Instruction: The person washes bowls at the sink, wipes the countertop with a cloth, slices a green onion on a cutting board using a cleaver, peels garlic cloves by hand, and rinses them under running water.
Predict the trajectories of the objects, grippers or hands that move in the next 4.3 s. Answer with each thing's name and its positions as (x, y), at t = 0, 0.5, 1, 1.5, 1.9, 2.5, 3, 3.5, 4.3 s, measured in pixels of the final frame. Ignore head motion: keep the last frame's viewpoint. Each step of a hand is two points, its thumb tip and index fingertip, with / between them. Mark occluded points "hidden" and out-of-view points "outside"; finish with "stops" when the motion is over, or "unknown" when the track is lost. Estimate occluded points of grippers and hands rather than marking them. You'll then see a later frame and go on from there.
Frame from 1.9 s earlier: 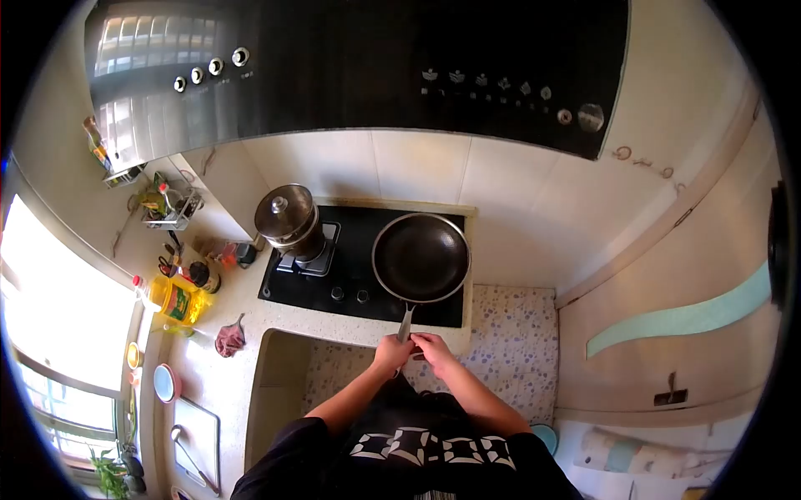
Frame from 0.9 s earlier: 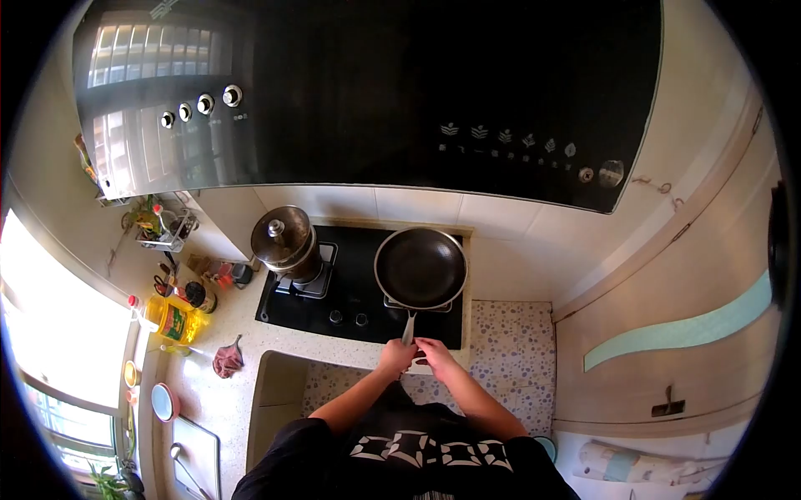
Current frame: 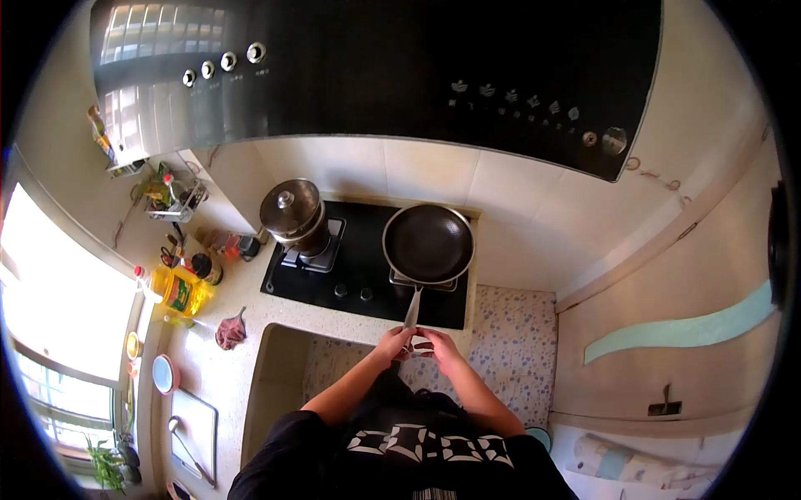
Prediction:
left hand: (413, 328)/(416, 334) (355, 384)/(365, 385) (269, 471)/(277, 467) outside outside outside outside outside outside
right hand: (425, 329)/(415, 329) (379, 386)/(371, 387) (295, 456)/(292, 459) outside outside outside outside outside outside

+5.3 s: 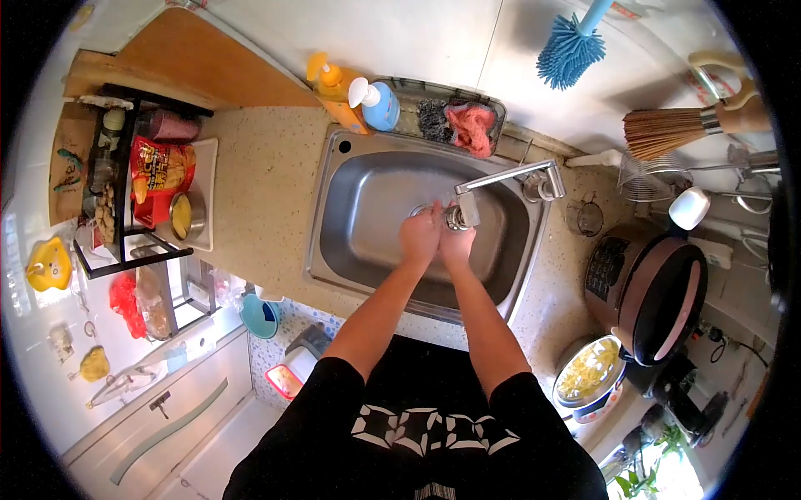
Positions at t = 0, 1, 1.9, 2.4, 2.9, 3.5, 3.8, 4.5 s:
left hand: (440, 203)/(433, 218) (421, 210)/(440, 208) (428, 205)/(440, 211) (428, 202)/(437, 207) (432, 199)/(435, 213) (419, 214)/(424, 220) (403, 226)/(418, 234) (427, 235)/(426, 248)
right hand: (436, 211)/(446, 210) (449, 203)/(432, 201) (457, 218)/(449, 211) (453, 212)/(459, 207) (446, 209)/(451, 207) (496, 178)/(524, 152) (473, 212)/(466, 212) (443, 236)/(444, 247)

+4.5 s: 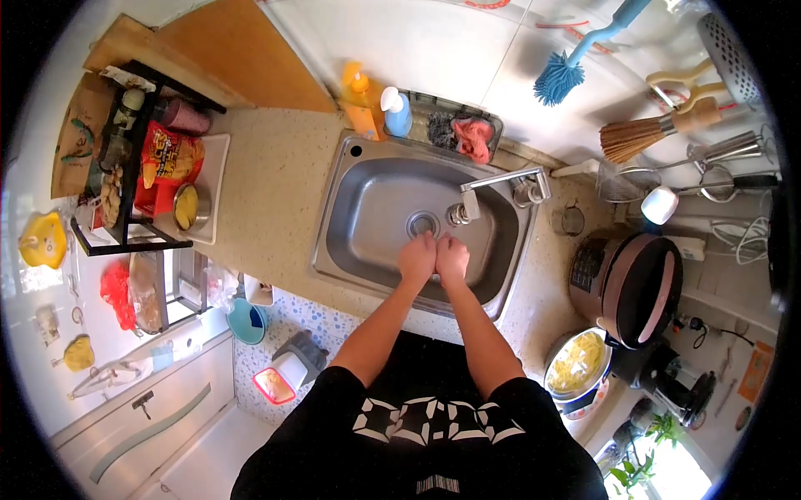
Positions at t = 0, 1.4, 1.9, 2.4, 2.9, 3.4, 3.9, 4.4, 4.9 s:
grey-blue dishcloth: hidden (432, 277) (463, 307) (504, 366) (504, 445) (510, 448) (540, 425) (554, 424) (508, 466)
left hand: (430, 232)/(427, 246) (411, 242)/(418, 266) (455, 280)/(450, 291) (482, 344)/(486, 337) (487, 425)/(490, 415) (495, 433)/(498, 425) (522, 402)/(524, 393) (520, 409)/(535, 407) (477, 451)/(491, 451)
right hand: (444, 233)/(443, 245) (424, 289)/(439, 257) (468, 307)/(474, 297) (504, 362)/(499, 353) (496, 440)/(498, 433) (493, 459)/(497, 448) (508, 432)/(525, 426) (524, 416)/(538, 411) (483, 451)/(494, 449)

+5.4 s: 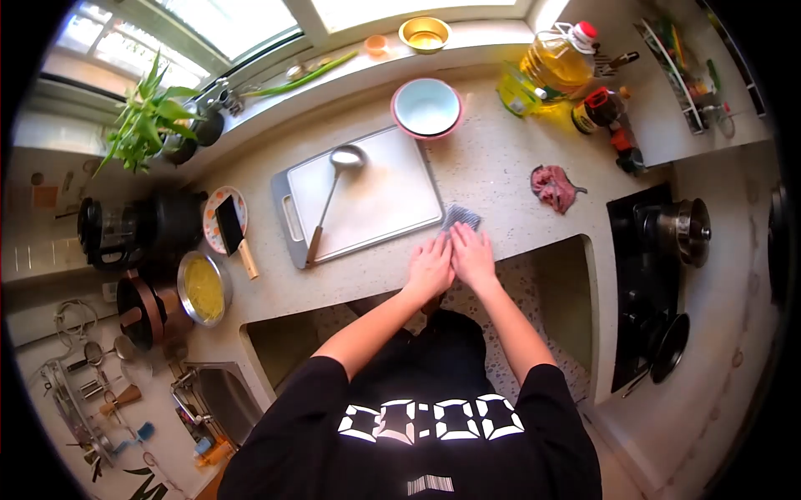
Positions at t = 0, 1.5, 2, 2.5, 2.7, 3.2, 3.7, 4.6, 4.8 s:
grey-blue dishcloth: (461, 222) (393, 264) (343, 278) (278, 294) (253, 297) (246, 300) stops
light blue bowl: (427, 106) (426, 107) (441, 126) (433, 281) (378, 317) (283, 339) (242, 378) (211, 375) (213, 355)
pink bowl: (423, 135) (429, 137) (418, 136) (402, 277) (356, 315) (273, 345) (240, 399) (235, 424) (243, 424)
left hand: (450, 267)/(449, 239) (394, 296)/(383, 276) (357, 304)/(338, 292) (293, 315)/(277, 308) (269, 311)/(255, 307) (239, 370)/(244, 348) (224, 411)/(223, 395) (230, 443)/(230, 437) (242, 446)/(241, 438)
right hand: (454, 250)/(455, 228) (439, 120)/(449, 124) (451, 150)/(457, 131) (441, 301)/(439, 276) (386, 337)/(383, 311) (290, 349)/(281, 326) (240, 378)/(232, 364) (209, 379)/(206, 371) (211, 358)/(209, 350)

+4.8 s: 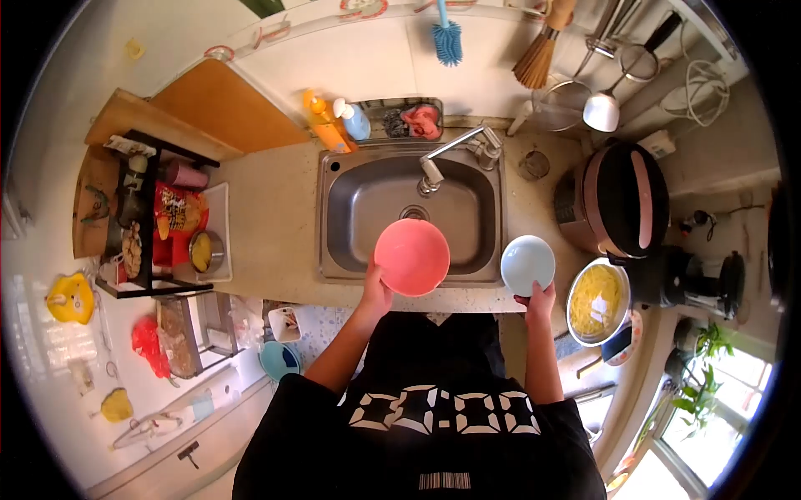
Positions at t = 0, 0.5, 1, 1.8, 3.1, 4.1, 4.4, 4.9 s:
light blue bowl: (528, 265) (528, 263) (528, 259) (528, 259) (526, 257) (415, 213) (404, 212) (413, 215)
pink bowl: (412, 256) (405, 251) (405, 236) (422, 213) (306, 222) (286, 233) stops
left hand: (384, 264)/(388, 246) (380, 265)/(381, 248) (386, 247)/(383, 233) (405, 221)/(401, 207) (288, 240)/(295, 230) (332, 253)/(340, 247) (386, 214)/(384, 201) (393, 214)/(399, 208)
right hand: (535, 280)/(539, 269) (535, 274)/(539, 266) (491, 212)/(496, 187) (418, 260)/(411, 241) (533, 277)/(538, 263) (432, 225)/(432, 215) (425, 221)/(428, 207) (391, 244)/(396, 228)

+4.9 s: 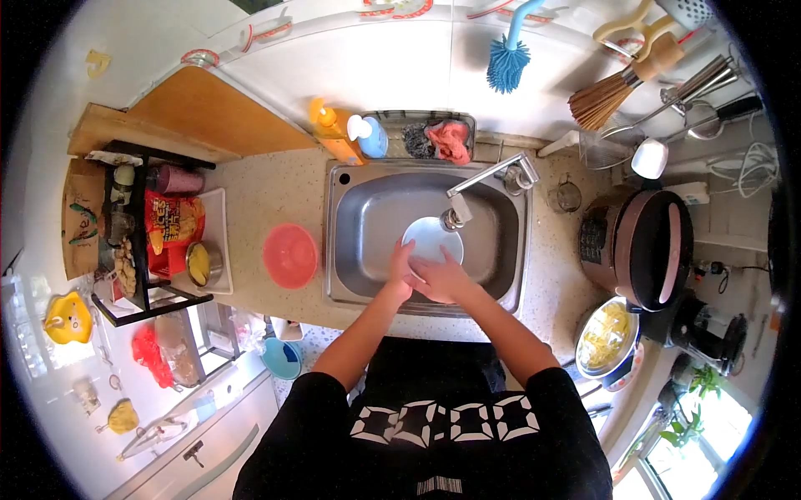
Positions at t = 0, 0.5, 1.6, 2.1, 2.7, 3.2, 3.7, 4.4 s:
grey-blue dishcloth: hidden hidden hidden (567, 379) (572, 376) (561, 372) (460, 303) (414, 278)
light blue bowl: (432, 246) (432, 247) (419, 251) (444, 270) (459, 286) (455, 301) (435, 288) (407, 257)
left hand: (411, 243)/(416, 233) (415, 246)/(413, 236) (399, 262)/(413, 247) (425, 279)/(439, 264) (446, 306)/(459, 284) (441, 318)/(448, 295) (416, 285)/(412, 265) (388, 253)/(388, 238)
right hand: (409, 282)/(413, 260) (427, 282)/(426, 281) (499, 266)/(496, 257) (539, 387)/(555, 379) (557, 373)/(574, 383) (547, 380)/(559, 376) (476, 327)/(473, 304) (399, 302)/(402, 275)

